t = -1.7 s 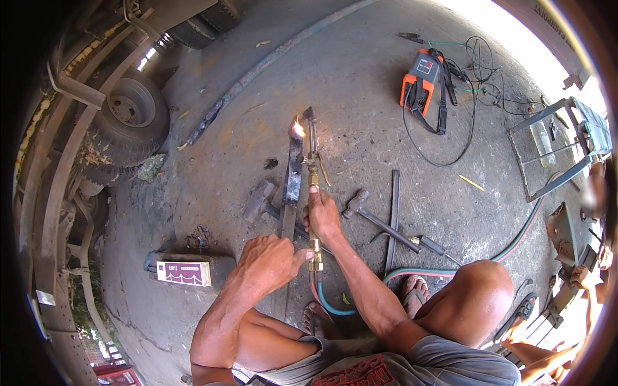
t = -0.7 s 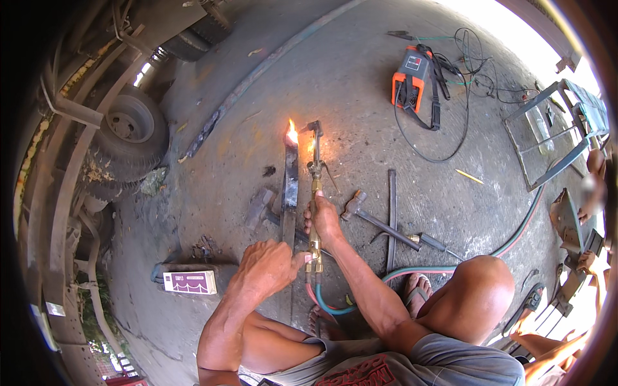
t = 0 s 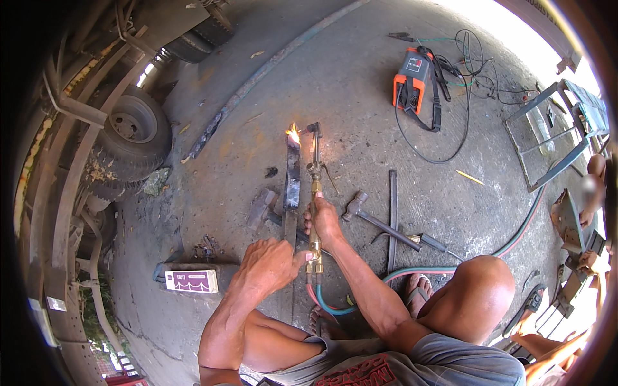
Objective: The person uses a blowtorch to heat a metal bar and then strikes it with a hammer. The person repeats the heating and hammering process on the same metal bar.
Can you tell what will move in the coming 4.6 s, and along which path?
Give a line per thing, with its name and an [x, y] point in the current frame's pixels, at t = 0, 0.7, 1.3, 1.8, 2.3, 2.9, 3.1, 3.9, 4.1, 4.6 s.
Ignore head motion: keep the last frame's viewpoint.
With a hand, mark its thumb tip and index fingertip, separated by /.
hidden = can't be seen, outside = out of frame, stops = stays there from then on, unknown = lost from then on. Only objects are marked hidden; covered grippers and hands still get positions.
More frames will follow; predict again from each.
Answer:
brass gas cutting torch with hoses: [317, 193] [307, 196] [304, 200] [305, 196] [294, 199] [290, 198] [290, 197] [290, 195] [290, 194] [291, 201]
left hand: [312, 255]/[279, 265] [310, 258]/[284, 264] [313, 261]/[290, 267] [321, 259]/[301, 261] [304, 289]/[286, 280] [327, 267]/[298, 273] stops
right hand: [320, 191]/[309, 207] [309, 199]/[310, 214] [309, 203]/[312, 214] [312, 197]/[318, 208] [305, 213]/[316, 207] [299, 220]/[309, 210] stops

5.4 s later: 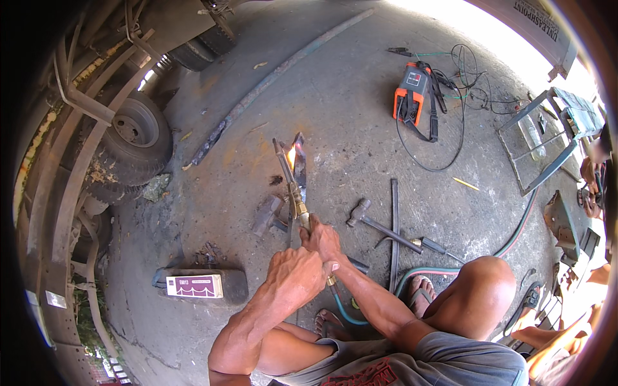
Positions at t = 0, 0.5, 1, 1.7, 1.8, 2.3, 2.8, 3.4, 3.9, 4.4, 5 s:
brass gas cutting torch with hoses: [301, 208] [301, 203] [300, 203] [300, 201] [300, 202] [299, 200] [301, 205] [304, 201] [304, 202] [305, 201] [323, 192]
left hand: [338, 266]/[307, 274] [337, 265]/[306, 273] [336, 265]/[305, 273] [335, 265]/[303, 272] [335, 265]/[304, 273] [335, 266]/[303, 274] [337, 266]/[305, 274] [337, 266]/[304, 275] [330, 265]/[299, 271] [309, 266]/[285, 265] [316, 251]/[295, 259]
right hand: [302, 230]/[311, 224] [301, 225]/[311, 220] [300, 224]/[310, 220] [299, 224]/[309, 219] [300, 225]/[310, 220] [299, 222]/[309, 216] [302, 226]/[311, 221] [301, 222]/[312, 217] [301, 223]/[311, 216] [300, 219]/[309, 214] [315, 198]/[312, 208]

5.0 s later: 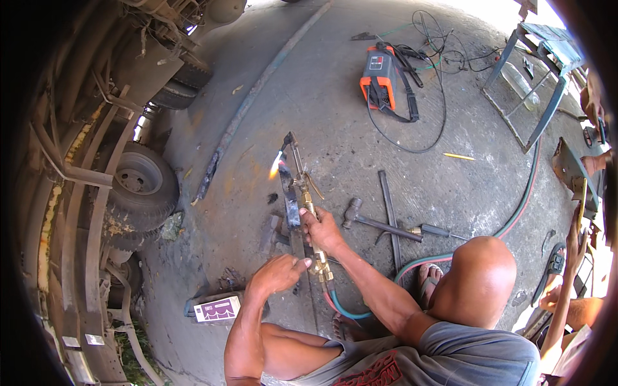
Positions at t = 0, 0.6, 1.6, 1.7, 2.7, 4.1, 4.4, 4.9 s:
brass gas cutting torch with hoses: [308, 203] [308, 202] [310, 205] [310, 205] [310, 208] [329, 174] [277, 171] [314, 143]
left hand: [309, 261]/[293, 272] [309, 269]/[307, 265] [312, 275]/[310, 266] [312, 276]/[310, 266] [312, 280]/[308, 269] [306, 177]/[295, 171] [251, 145]/[252, 156] [242, 150]/[237, 162]
right hand: [301, 211]/[302, 220] [303, 209]/[302, 217] [303, 211]/[302, 218] [303, 211]/[302, 218] [302, 211]/[303, 221] [316, 196]/[324, 194] [279, 204]/[284, 193] [320, 162]/[331, 160]

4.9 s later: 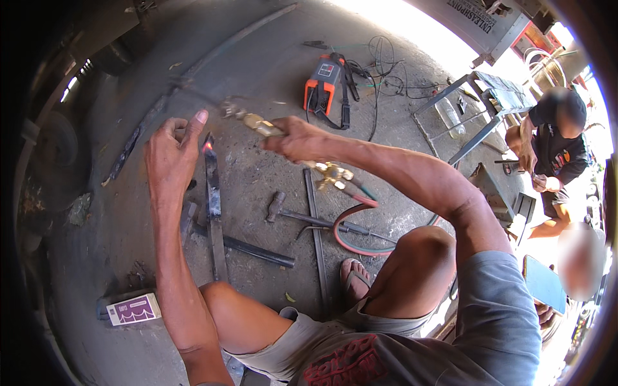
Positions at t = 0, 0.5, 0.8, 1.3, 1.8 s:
brass gas cutting torch with hoses: [263, 126] [409, 170] [410, 178] stops
left hand: [197, 115]/[181, 130] [174, 258]/[171, 265] [216, 294]/[210, 297] [210, 289]/[205, 290] [211, 290]/[205, 292]
right hand: [265, 147]/[273, 148] [401, 182]/[407, 183] [404, 185]/[412, 189] [407, 183]/[409, 190] [430, 215]/[426, 213]

